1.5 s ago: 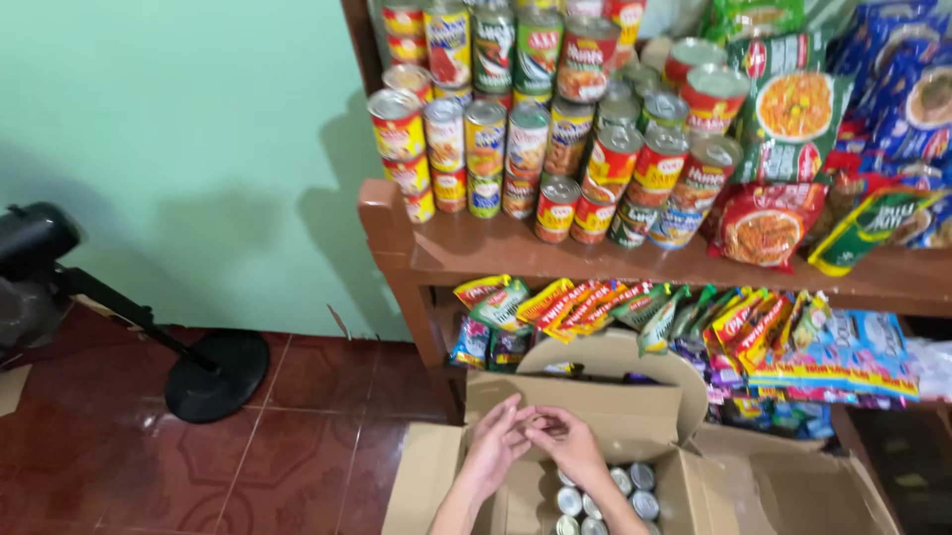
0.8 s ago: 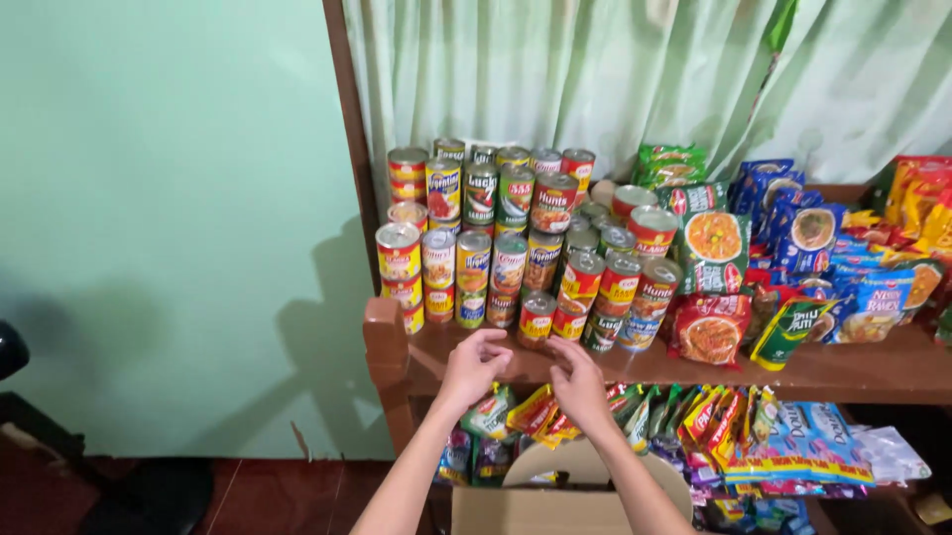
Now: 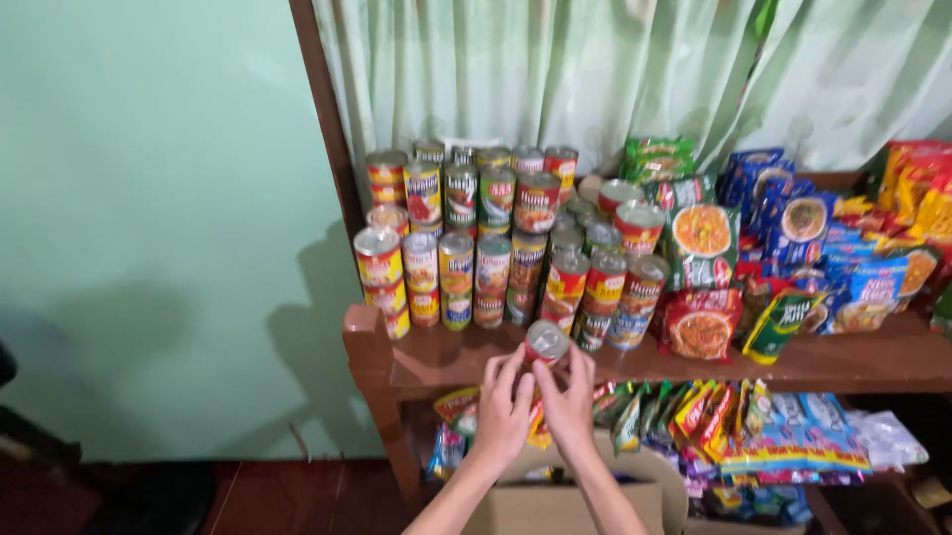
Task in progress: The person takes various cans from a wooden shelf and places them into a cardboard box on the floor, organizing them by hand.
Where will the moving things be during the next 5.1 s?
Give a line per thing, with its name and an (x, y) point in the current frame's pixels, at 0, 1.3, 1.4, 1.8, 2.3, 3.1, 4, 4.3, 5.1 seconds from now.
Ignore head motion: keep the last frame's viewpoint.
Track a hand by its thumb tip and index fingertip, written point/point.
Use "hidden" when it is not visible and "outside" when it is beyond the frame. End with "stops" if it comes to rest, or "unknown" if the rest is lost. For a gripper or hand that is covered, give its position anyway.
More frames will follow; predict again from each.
red and yellow can: (544, 348) outside outside outside outside outside outside stops
left hand: (527, 374)/(520, 344) outside outside outside outside outside outside (502, 533)/(509, 508) (526, 377)/(544, 336)
right hand: (538, 366)/(564, 338) outside outside outside outside outside outside (532, 529)/(524, 513) (553, 372)/(587, 329)

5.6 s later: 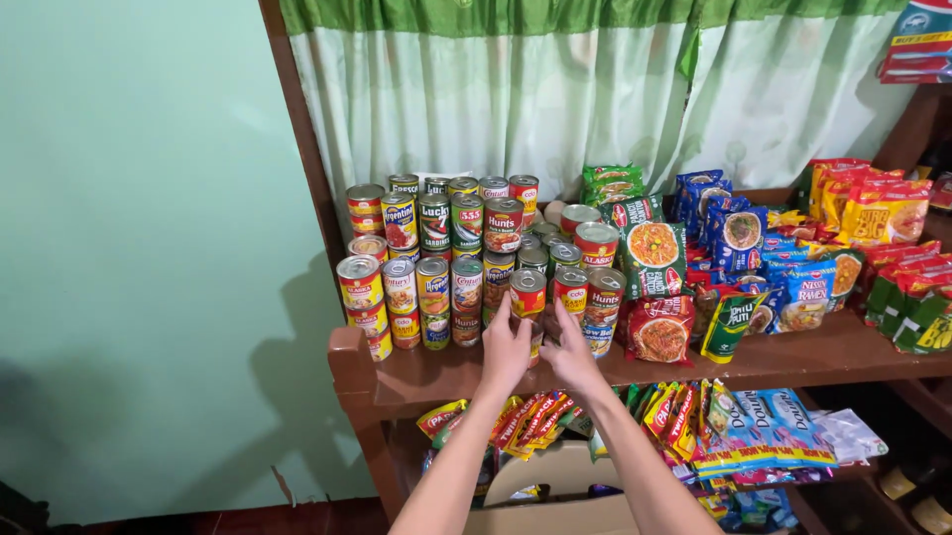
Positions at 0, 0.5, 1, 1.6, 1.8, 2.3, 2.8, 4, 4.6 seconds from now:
red and yellow can: (527, 296) (524, 395) outside outside outside outside outside outside outside
left hand: (529, 322)/(510, 290) (507, 402)/(504, 392) outside/(500, 525) outside outside outside outside outside (536, 448)/(541, 435)
right hand: (542, 350)/(556, 295) (541, 451)/(547, 401) outside/(531, 533) outside outside outside outside outside (552, 459)/(546, 442)

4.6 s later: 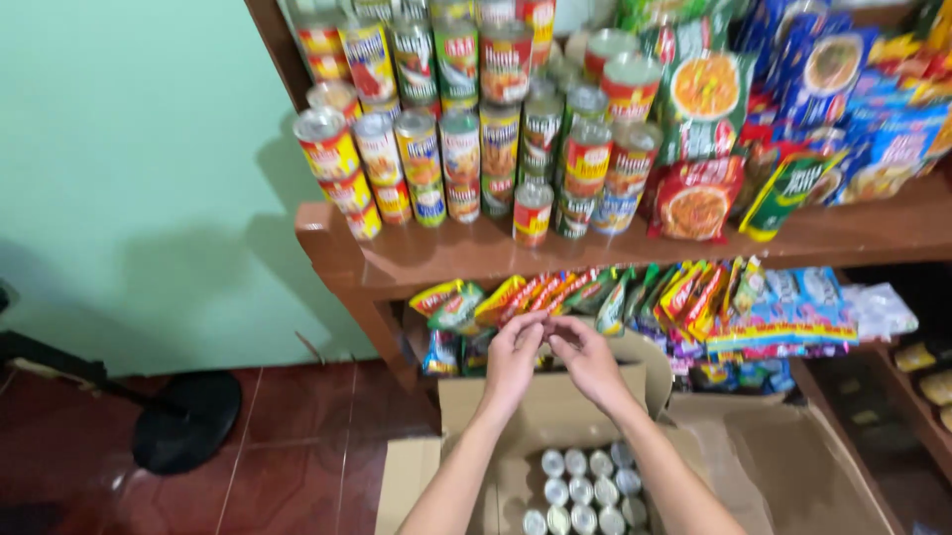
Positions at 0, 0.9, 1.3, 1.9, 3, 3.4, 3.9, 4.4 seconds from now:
red and yellow can: (533, 213) (526, 251) (534, 292) (538, 416) (507, 459) (513, 456) (522, 513) (522, 513)
left hand: (536, 327)/(543, 314) (522, 275)/(507, 244) (527, 306)/(515, 288) (529, 421)/(517, 398) (501, 454)/(501, 446) (507, 453)/(507, 445) (495, 459)/(508, 468) (499, 467)/(505, 469)
right hand: (553, 338)/(548, 321) (536, 297)/(543, 251) (552, 325)/(560, 293) (554, 427)/(559, 411) (533, 485)/(531, 467) (531, 496)/(529, 468) stops

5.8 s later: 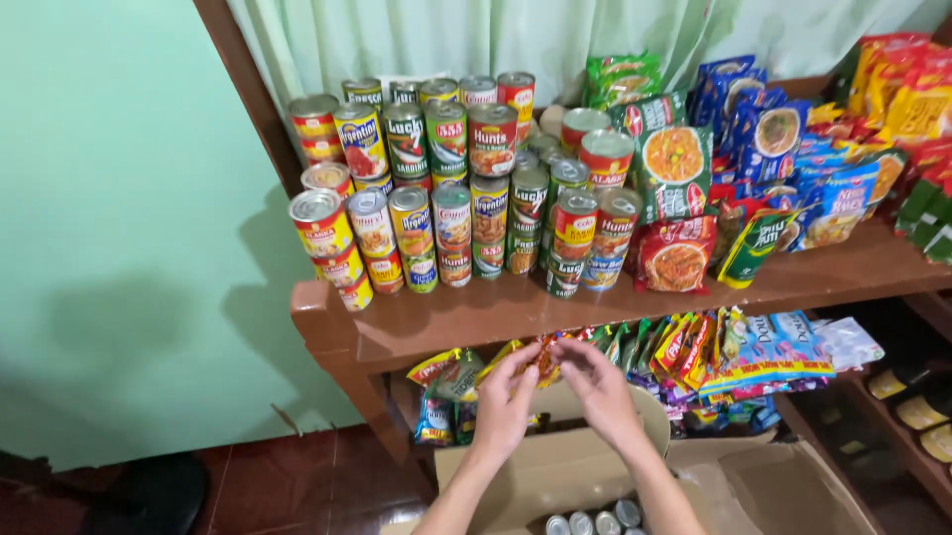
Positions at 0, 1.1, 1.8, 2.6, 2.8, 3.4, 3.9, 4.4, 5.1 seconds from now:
red and yellow can: (573, 223) (595, 231) (576, 395) (515, 474) (509, 466) (507, 470) (511, 475) (524, 495) (524, 495)
left hand: (535, 370)/(537, 346) (587, 253)/(566, 220) (564, 416)/(542, 379) (523, 481)/(509, 465) (515, 474)/(504, 461) (513, 476)/(495, 463) (503, 479)/(486, 477) (507, 497)/(497, 493) (529, 488)/(518, 474)
right hand: (563, 365)/(559, 342) (601, 277)/(613, 220) (584, 426)/(585, 376) (540, 491)/(528, 466) (535, 490)/(522, 460) (550, 508)/(532, 477) (555, 513)/(534, 477) (559, 517)/(533, 485) (573, 501)/(556, 472)

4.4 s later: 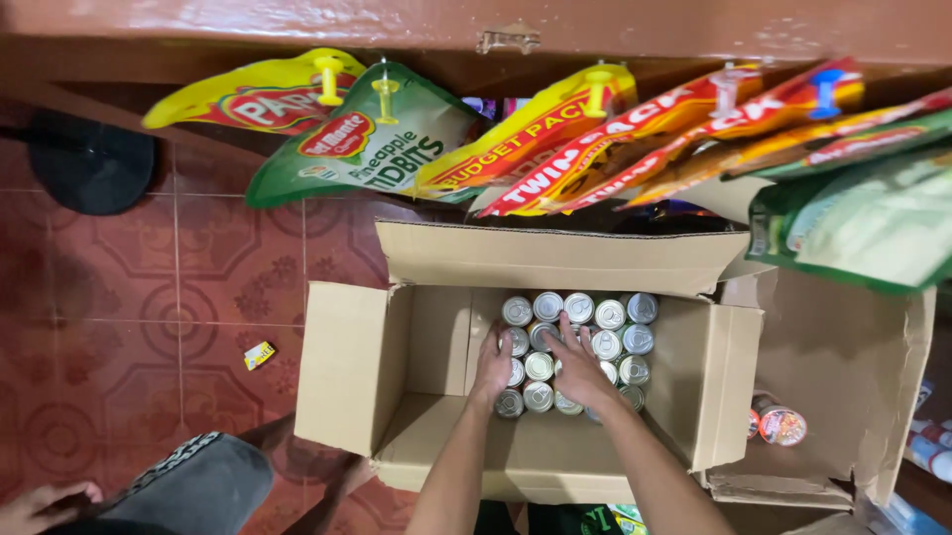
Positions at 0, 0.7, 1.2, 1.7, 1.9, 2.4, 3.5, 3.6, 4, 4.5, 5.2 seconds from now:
dark green Lucky 7 can: outside outside outside (856, 18) (850, 76) (740, 377) (492, 418) (494, 416) (504, 404) (504, 397) (488, 413)
left hand: (507, 332)/(496, 318) (538, 371)/(527, 344) (885, 396)/(925, 338) (754, 130)/outside (761, 162)/(787, 18) (657, 395)/(618, 290) (492, 422)/(485, 399) (491, 418)/(486, 394) (497, 404)/(496, 385) (501, 412)/(497, 384) (540, 446)/(531, 432)
right hand: (567, 376)/(543, 330) (595, 395)/(583, 358) (882, 338)/(882, 279) (836, 143)/outside (816, 175)/(915, 28) (777, 505)/(837, 366) (553, 442)/(561, 435) (555, 444)/(562, 438) (555, 436)/(557, 432) (547, 440)/(552, 423) (533, 441)/(540, 416)

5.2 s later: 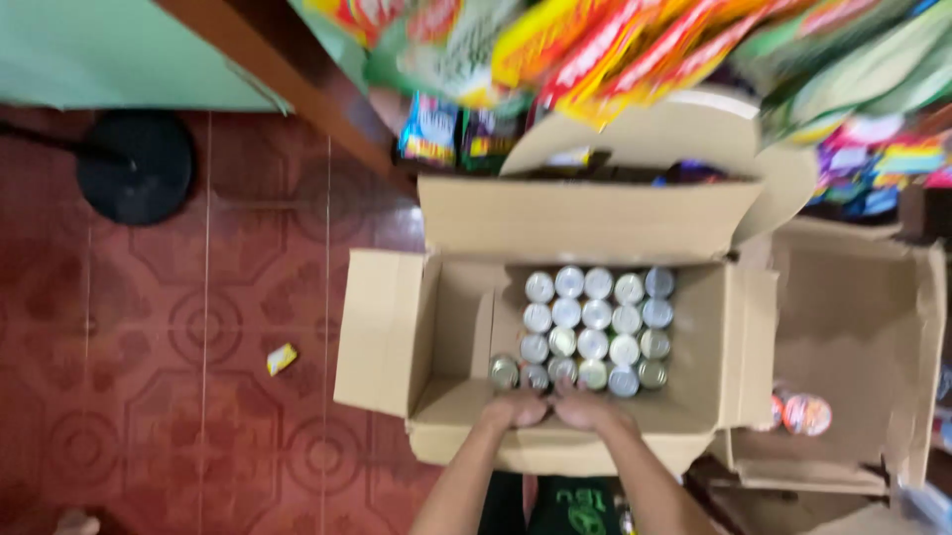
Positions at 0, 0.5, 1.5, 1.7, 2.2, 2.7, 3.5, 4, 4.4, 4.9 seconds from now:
left hand: (555, 399)/(546, 391) (532, 405)/(528, 386) (643, 308)/(676, 284) (682, 308)/(740, 270) (450, 247)/(546, 174) (313, 18)/outside outside outside outside outside
right hand: (548, 398)/(556, 379) (571, 398)/(576, 403) (685, 322)/(673, 313) (710, 292)/(680, 287) (596, 226)/(553, 208) outside outside outside outside (414, 12)/outside

